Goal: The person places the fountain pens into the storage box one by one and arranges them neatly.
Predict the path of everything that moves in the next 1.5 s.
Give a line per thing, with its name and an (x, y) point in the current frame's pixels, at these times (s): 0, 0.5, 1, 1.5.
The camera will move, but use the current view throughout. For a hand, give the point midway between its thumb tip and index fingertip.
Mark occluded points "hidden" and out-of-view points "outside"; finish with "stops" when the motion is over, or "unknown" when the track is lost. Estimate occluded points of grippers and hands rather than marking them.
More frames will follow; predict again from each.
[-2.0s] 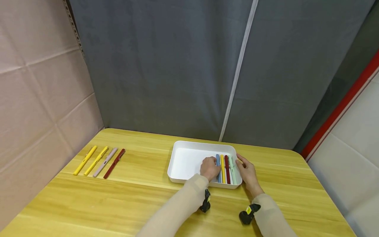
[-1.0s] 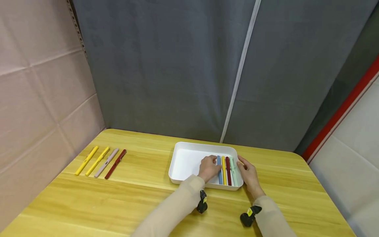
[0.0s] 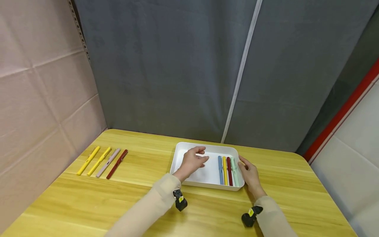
left hand: (208, 154) (189, 152) (170, 152) (152, 154)

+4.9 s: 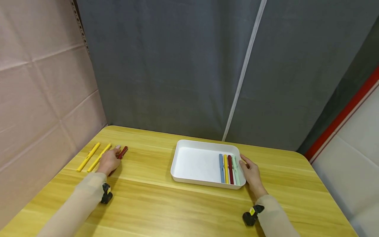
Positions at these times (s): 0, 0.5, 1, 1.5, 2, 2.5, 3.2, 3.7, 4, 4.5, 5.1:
dark red fountain pen: (118, 161) (119, 161) (124, 158) (134, 152) (147, 149) (163, 150) (182, 152) (196, 158) (201, 160) (208, 164) (215, 166)
left hand: (117, 156) (118, 157) (124, 154) (134, 148) (147, 145) (163, 144) (184, 147) (197, 153) (203, 156) (210, 161) (216, 164)

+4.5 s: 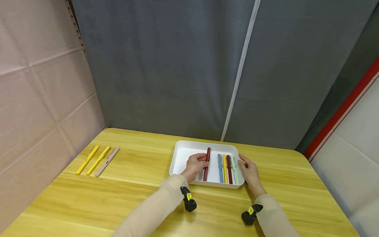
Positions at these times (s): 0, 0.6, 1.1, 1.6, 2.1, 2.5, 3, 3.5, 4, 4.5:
dark red fountain pen: (207, 164) (213, 166) (215, 167) stops
left hand: (209, 161) (215, 164) (216, 165) (217, 165) stops

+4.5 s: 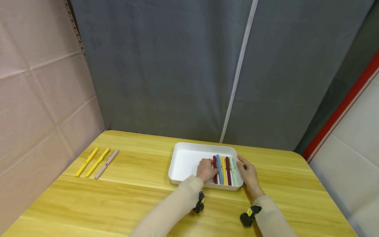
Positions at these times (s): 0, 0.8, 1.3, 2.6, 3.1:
left hand: (217, 169) (216, 168) (216, 168) (201, 156) (174, 150)

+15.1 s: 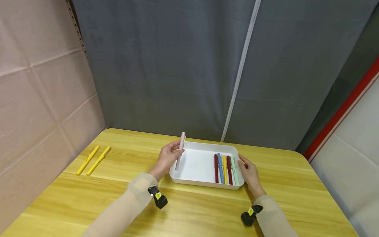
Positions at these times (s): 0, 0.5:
left hand: (181, 147) (188, 150)

